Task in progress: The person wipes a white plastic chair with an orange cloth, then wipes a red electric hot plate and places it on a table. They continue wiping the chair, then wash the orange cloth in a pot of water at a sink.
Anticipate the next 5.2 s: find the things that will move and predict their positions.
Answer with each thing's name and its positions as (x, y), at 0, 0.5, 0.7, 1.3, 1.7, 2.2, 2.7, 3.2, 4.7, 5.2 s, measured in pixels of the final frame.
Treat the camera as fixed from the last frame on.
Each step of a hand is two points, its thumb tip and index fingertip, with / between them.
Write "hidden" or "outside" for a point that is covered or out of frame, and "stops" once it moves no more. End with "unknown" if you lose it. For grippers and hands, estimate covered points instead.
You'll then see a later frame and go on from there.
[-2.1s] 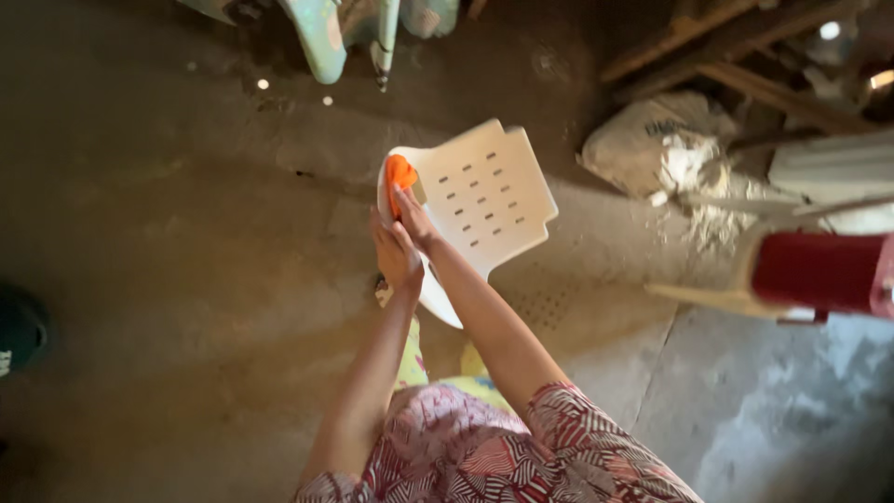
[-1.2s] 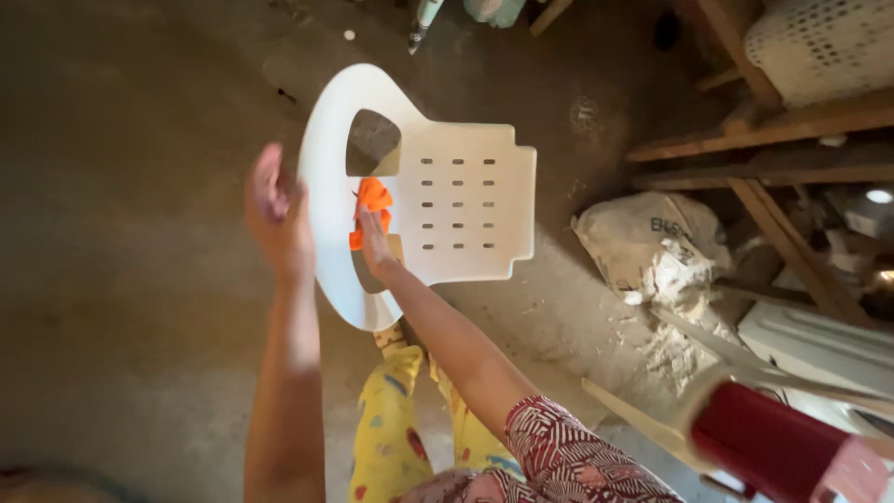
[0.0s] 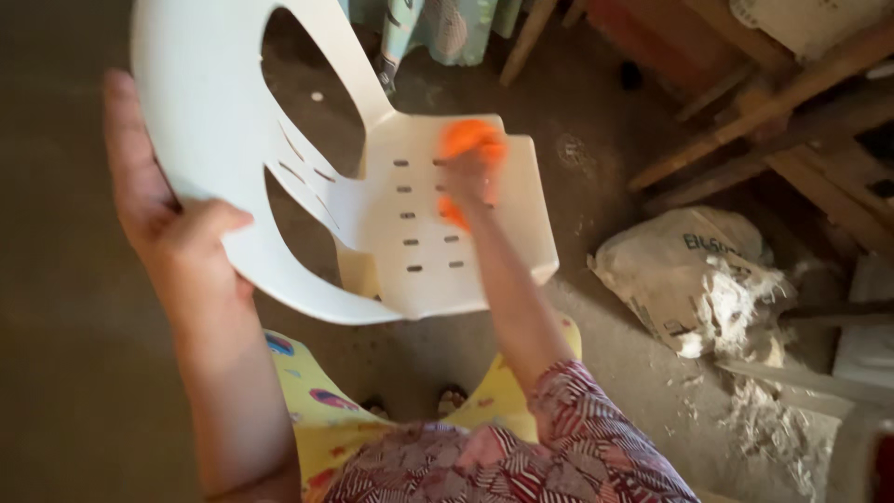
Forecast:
orange cloth: (471, 156) (502, 181) (423, 177) (466, 129) (525, 229) (528, 180) (523, 303) (528, 289) (419, 236) (397, 174)
left hand: (234, 210)/(131, 75) (280, 279)/(211, 222) (453, 282)/(441, 243) (456, 280)/(428, 252) (457, 283)/(432, 255) (465, 282)/(442, 255) (466, 282)/(449, 255) (467, 282)/(451, 253) (389, 304)/(347, 280) (389, 296)/(360, 275)
right hand: (452, 166)/(460, 143) (483, 187)/(496, 165) (410, 204)/(413, 176) (448, 115)/(464, 113) (505, 248)/(515, 243) (520, 183)/(526, 174) (534, 305)/(532, 293) (547, 288)/(540, 276) (394, 267)/(386, 243) (346, 186)/(355, 146)

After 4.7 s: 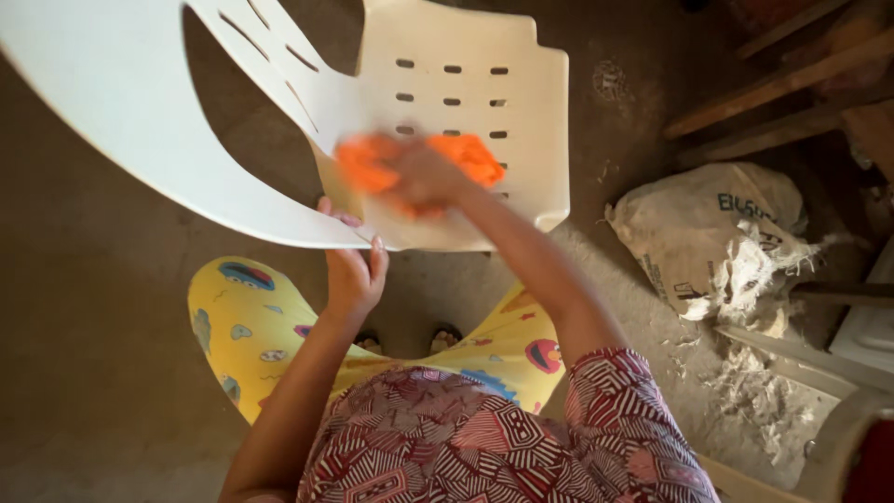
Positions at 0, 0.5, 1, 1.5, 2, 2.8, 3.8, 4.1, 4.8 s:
orange cloth: (419, 163) (399, 85) (463, 193) (349, 236) (224, 228) (290, 182) (304, 175) (287, 149) (436, 279)
left hand: (377, 241)/(327, 208) (377, 232)/(344, 204) (382, 228)/(345, 211) (331, 257)/(301, 200) (307, 292)/(284, 238) (255, 178)/(265, 133) (243, 97)/(271, 75) (265, 118)/(290, 102) (405, 245)/(432, 241)
right hand: (386, 198)/(380, 168) (337, 93)/(349, 42) (445, 208)/(456, 177) (330, 301)/(316, 246) (333, 377)/(293, 351) (373, 211)/(376, 166) (387, 191)/(391, 174) (396, 189)/(398, 177) (445, 263)/(454, 231)

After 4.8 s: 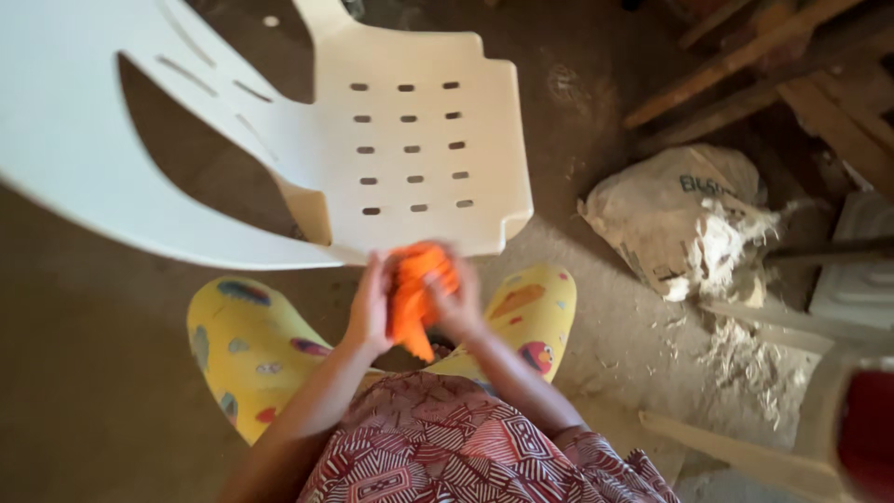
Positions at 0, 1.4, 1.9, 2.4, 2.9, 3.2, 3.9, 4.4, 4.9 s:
white plastic chair: (328, 147) (328, 147) (328, 147) (328, 147) (315, 67) (316, 111) (346, 50) outside outside
orange cloth: (416, 291) (509, 180) (514, 162) (539, 214) (704, 271) (712, 221) (483, 190) (383, 26) (696, 137)
left hand: (383, 262)/(410, 255) (466, 258)/(437, 204) (469, 252)/(435, 199) (462, 241)/(432, 201) outside (77, 22)/(78, 48) outside outside outside
right hand: (422, 274)/(428, 243) (511, 182)/(534, 181) (517, 147)/(511, 162) (543, 184)/(560, 192) (812, 213)/(725, 208) (847, 154)/(733, 164) (668, 147)/(583, 155) outside outside/(771, 105)

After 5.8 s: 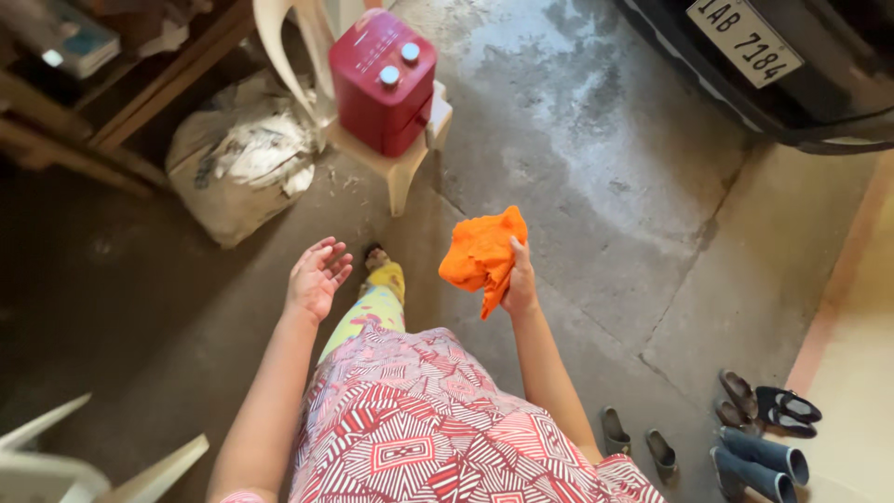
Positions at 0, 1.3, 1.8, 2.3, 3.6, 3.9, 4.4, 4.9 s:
orange cloth: (483, 254) (385, 93) (430, 32) (375, 23) (378, 23) (379, 21) (414, 75) (400, 77)
left hand: (327, 252)/(329, 241) (384, 123)/(369, 107) (408, 93)/(402, 73) (421, 100)/(412, 83) (424, 102)/(408, 80) (425, 103)/(410, 80) (408, 97)/(403, 76) (368, 167)/(358, 155)
right hand: (513, 239)/(503, 224) (387, 104)/(382, 86) (432, 26)/(424, 17) (386, 28)/(371, 17) (382, 46)/(370, 41) (382, 36)/(365, 31) (419, 90)/(407, 75) (402, 75)/(388, 57)

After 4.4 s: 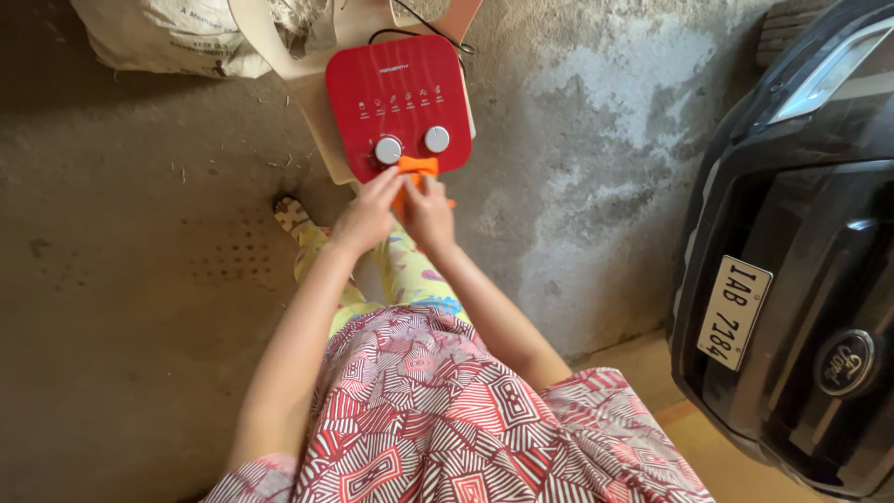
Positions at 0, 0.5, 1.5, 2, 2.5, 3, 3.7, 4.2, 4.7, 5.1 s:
orange cloth: (416, 179) (393, 179) (483, 142) (469, 160) (381, 225) (394, 227) (540, 83) outside outside outside
left hand: (382, 209)/(398, 178) (281, 237)/(281, 213) (369, 187)/(360, 147) (371, 182)/(358, 149) (393, 178)/(351, 101) (391, 180)/(351, 105) (517, 63)/(510, 39) outside (435, 121)/(414, 103) (447, 100)/(434, 75)
right hand: (407, 199)/(408, 175) (398, 177)/(398, 146) (478, 154)/(483, 128) (479, 147)/(479, 130) (390, 185)/(385, 183) (395, 194)/(398, 177) (582, 78)/(590, 41) outside (516, 58)/(502, 43) (444, 62)/(435, 46)

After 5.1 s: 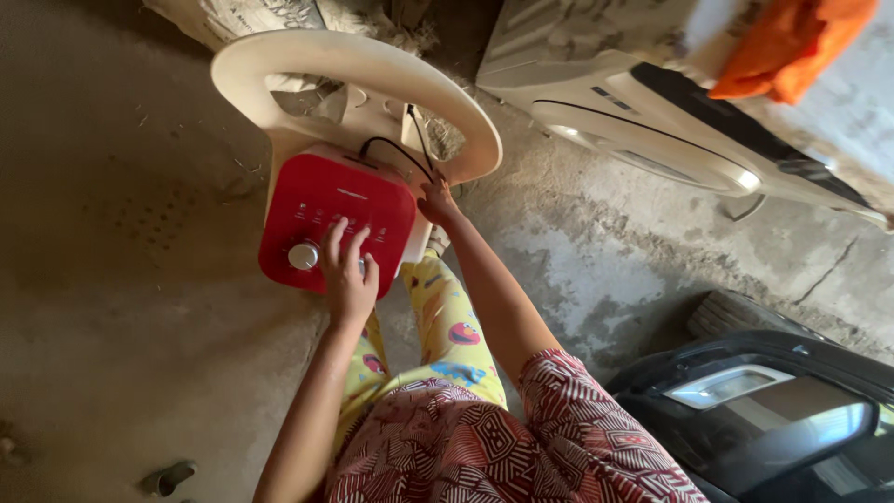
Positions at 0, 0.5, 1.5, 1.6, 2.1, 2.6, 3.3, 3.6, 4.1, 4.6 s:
red electric cooker with two knobs: (338, 224) (338, 224) (369, 226) (372, 229) (333, 299) (222, 425) outside outside outside outside
left hand: (365, 255)/(363, 230) (299, 250)/(290, 230) (299, 182)/(309, 189) (301, 182)/(313, 190) (281, 236)/(298, 237) (220, 360)/(248, 348) outside/(129, 494) outside outside outside
right hand: (416, 197)/(418, 180) (400, 194)/(417, 179) (411, 230)/(429, 203) (419, 230)/(433, 207) (371, 316)/(393, 277) (199, 472)/(227, 399) outside outside outside outside

